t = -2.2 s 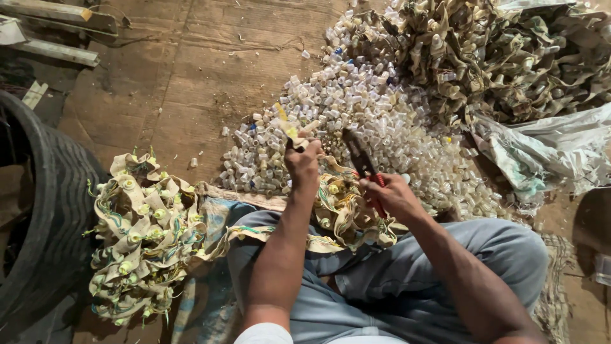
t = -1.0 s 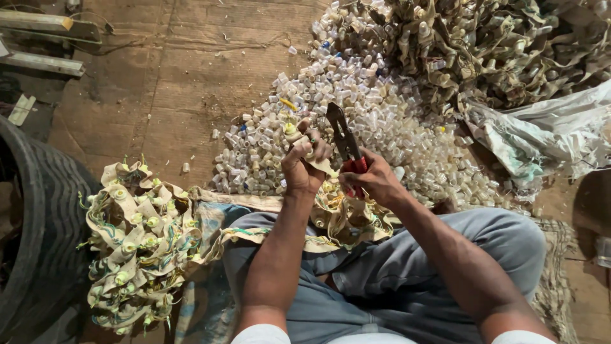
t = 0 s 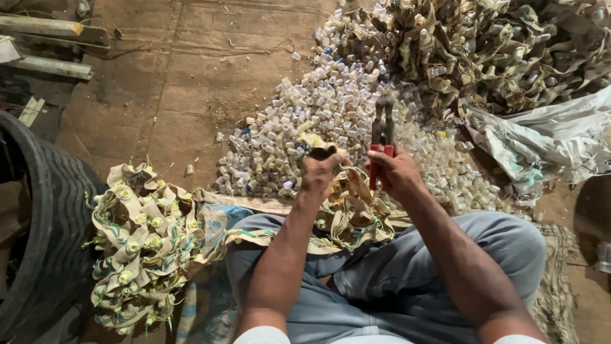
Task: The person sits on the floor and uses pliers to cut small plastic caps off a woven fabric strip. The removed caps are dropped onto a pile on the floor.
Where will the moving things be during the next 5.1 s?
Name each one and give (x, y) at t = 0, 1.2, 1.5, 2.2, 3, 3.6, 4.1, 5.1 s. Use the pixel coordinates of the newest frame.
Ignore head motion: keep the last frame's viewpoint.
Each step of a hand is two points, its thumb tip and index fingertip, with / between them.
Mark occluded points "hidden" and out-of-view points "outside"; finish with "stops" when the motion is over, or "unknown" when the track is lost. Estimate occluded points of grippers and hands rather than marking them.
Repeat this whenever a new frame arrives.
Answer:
red-handled pliers: (382, 140) (352, 191) (353, 189) (374, 168) (376, 137) (373, 146) (364, 163) (353, 167)
left hand: (342, 157)/(340, 163) (323, 151)/(319, 153) (326, 151)/(324, 153) (331, 157)/(331, 150) (349, 163)/(344, 158) (340, 159)/(335, 161) (324, 147)/(318, 168) (312, 157)/(312, 139)
right hand: (371, 151)/(375, 149) (360, 213)/(351, 185) (360, 209)/(351, 185) (374, 188)/(369, 171) (360, 160)/(368, 152) (364, 162)/(368, 154) (367, 183)/(367, 160) (380, 192)/(371, 178)

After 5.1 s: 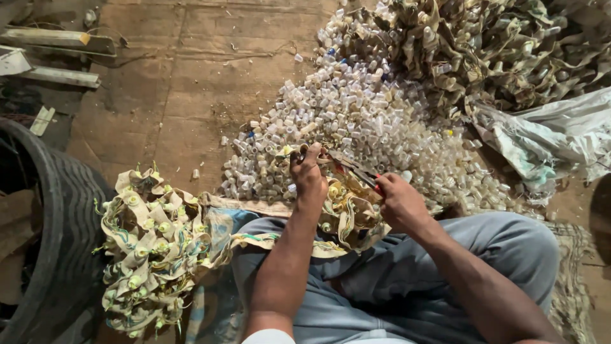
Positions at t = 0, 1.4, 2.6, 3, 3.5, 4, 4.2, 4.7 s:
red-handled pliers: (357, 172) (362, 173) (358, 182) (357, 182) (360, 182) (359, 176) (369, 176) (375, 173)
left hand: (316, 162)/(316, 144) (326, 163)/(321, 150) (322, 152)/(318, 142) (322, 151)/(314, 149) (325, 155)/(322, 153) (319, 151)/(313, 142) (320, 150)/(317, 156) (319, 155)/(318, 159)
right hand: (385, 197)/(376, 183) (383, 186)/(381, 183) (370, 210)/(366, 196) (372, 207)/(369, 198) (370, 207)/(369, 202) (362, 197)/(368, 205) (366, 191)/(373, 198) (381, 188)/(378, 189)

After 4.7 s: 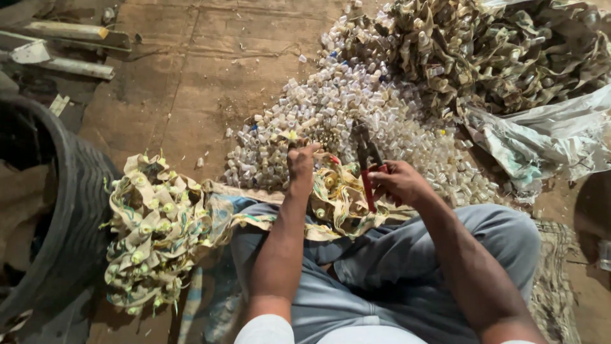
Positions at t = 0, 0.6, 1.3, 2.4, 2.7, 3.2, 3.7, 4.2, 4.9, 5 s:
red-handled pliers: (368, 161) (390, 161) (387, 157) (357, 159) (347, 161) (347, 163) (347, 163) (359, 162) (376, 142) (367, 139)
woven fabric strip with plastic caps: (334, 193) (342, 198) (342, 194) (333, 177) (333, 175) (333, 176) (333, 175) (331, 177) stops
left hand: (316, 145)/(316, 149) (321, 157)/(307, 145) (320, 155)/(322, 146) (310, 134)/(309, 137) (312, 136)/(310, 140) (319, 138)/(314, 139) (317, 138)/(314, 139) (310, 135)/(313, 132) (296, 134)/(301, 130) (301, 135)/(307, 131)
right hand: (374, 174)/(371, 177) (385, 166)/(385, 168) (384, 168)/(385, 170) (376, 185)/(367, 155) (365, 184)/(358, 156) (362, 182)/(358, 156) (352, 181)/(355, 177) (352, 171)/(360, 182) (363, 163)/(366, 149) (352, 165)/(356, 150)

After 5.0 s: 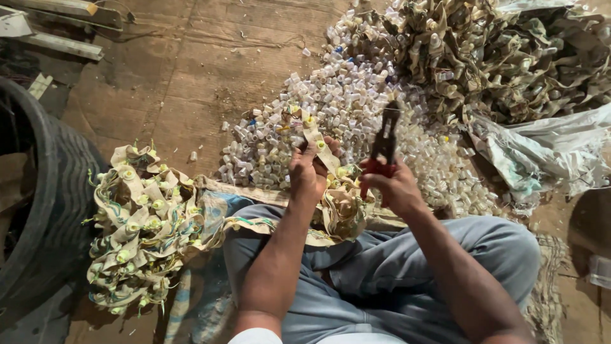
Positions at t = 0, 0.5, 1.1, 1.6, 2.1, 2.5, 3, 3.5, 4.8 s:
red-handled pliers: (384, 150) (374, 145) (381, 146) (382, 157) (385, 154) (358, 172) (359, 171) (377, 170) (396, 153)
left hand: (314, 141)/(319, 137) (347, 167)/(343, 166) (347, 161)/(338, 158) (340, 158)/(330, 158) (331, 156)/(331, 161) (322, 156)/(329, 160) (325, 157)/(321, 157) (323, 152)/(320, 149) (331, 155)/(324, 145)
right hand: (367, 177)/(370, 160) (360, 167)/(366, 162) (375, 154)/(374, 152) (377, 182)/(378, 169) (376, 182)/(372, 167) (383, 207)/(372, 171) (370, 193)/(369, 172) (372, 181)/(380, 193) (375, 164)/(379, 165)

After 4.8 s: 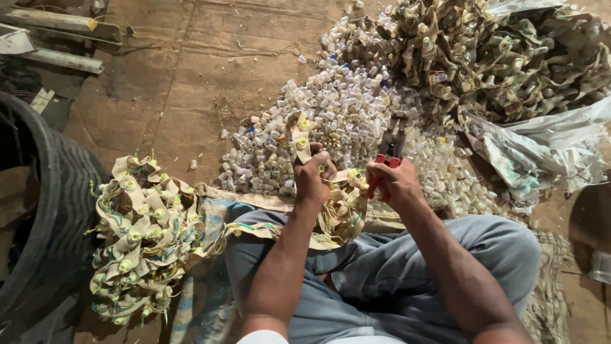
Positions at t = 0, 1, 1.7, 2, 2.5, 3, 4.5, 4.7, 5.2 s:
red-handled pliers: (390, 153) (385, 151) (393, 160) (383, 162) (373, 169) (372, 171) (381, 166) (380, 170) (387, 161)
left hand: (325, 157)/(318, 148) (349, 173)/(348, 175) (341, 157)/(338, 161) (338, 158)/(321, 158) (337, 158)/(323, 151) (339, 162)/(319, 153) (334, 159)/(319, 159) (323, 152)/(314, 152) (313, 148)/(318, 150)
right hand: (369, 165)/(374, 166) (373, 164)/(372, 159) (390, 171)/(384, 170) (400, 188)/(389, 157) (398, 187)/(384, 160) (399, 188)/(383, 163) (374, 176)/(375, 182) (376, 179)/(380, 185) (385, 176)/(377, 170)

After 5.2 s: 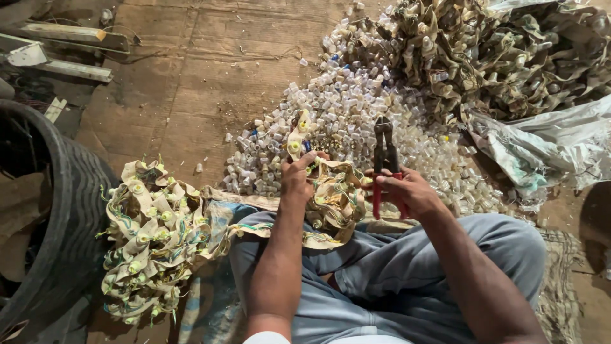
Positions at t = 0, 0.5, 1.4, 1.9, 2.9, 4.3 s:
red-handled pliers: (386, 162) (374, 156) (393, 145) (381, 168) (354, 179) (363, 174)
left hand: (314, 152)/(318, 154) (327, 167)/(323, 155) (359, 178)/(358, 167) (338, 162)/(337, 157) (322, 153)/(319, 148) (320, 151)/(318, 147)
right hand: (384, 178)/(377, 172) (363, 176)/(366, 170) (373, 163)/(382, 161) (370, 180)/(375, 174) (373, 206)/(358, 175) (361, 188)/(364, 191)

